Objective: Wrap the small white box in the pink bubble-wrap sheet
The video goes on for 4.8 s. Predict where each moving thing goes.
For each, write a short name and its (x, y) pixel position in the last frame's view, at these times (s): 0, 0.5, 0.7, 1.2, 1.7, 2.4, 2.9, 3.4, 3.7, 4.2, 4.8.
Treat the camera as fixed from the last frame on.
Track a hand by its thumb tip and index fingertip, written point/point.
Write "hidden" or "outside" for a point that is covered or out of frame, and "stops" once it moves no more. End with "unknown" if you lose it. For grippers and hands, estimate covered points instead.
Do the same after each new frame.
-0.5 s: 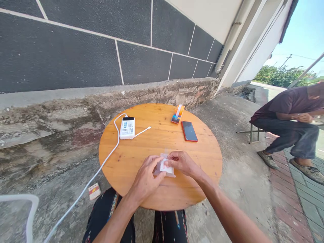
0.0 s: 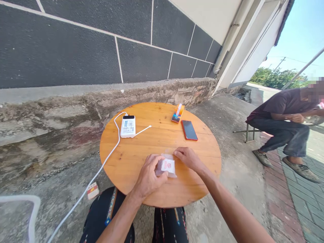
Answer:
small white box in pink bubble wrap: (167, 167) (167, 167) (166, 167) (167, 167) (167, 168) (167, 167) (167, 167) (167, 168) (167, 167) (162, 161) (162, 160)
left hand: (163, 172)/(166, 160) (162, 172)/(165, 161) (162, 172)/(165, 161) (163, 172)/(165, 161) (163, 172)/(165, 161) (163, 172)/(165, 161) (163, 171)/(165, 161) (163, 172)/(164, 159) (161, 174)/(162, 153) (158, 167)/(158, 150) (157, 167)/(163, 156)
right hand: (175, 152)/(178, 159) (170, 159)/(170, 159) (170, 159)/(170, 160) (166, 152)/(170, 157) (167, 153)/(169, 157) (171, 158)/(171, 162) (176, 167)/(168, 165) (178, 179)/(176, 161) (168, 177)/(173, 153) (164, 169)/(168, 150) (165, 168)/(168, 151)

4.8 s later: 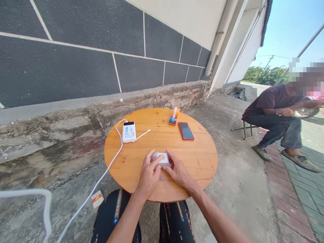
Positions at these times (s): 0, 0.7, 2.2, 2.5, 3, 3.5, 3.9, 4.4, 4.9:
left hand: (157, 166)/(162, 155) (147, 164)/(141, 150) (148, 163)/(150, 155) (148, 163)/(150, 155) (148, 163)/(150, 155) (148, 163)/(150, 155) (148, 164)/(150, 155) (148, 164)/(150, 155) (152, 164)/(153, 156)
right hand: (165, 167)/(166, 151) (170, 170)/(169, 149) (179, 180)/(176, 167) (179, 180)/(176, 168) (179, 179)/(176, 167) (180, 179)/(177, 167) stops

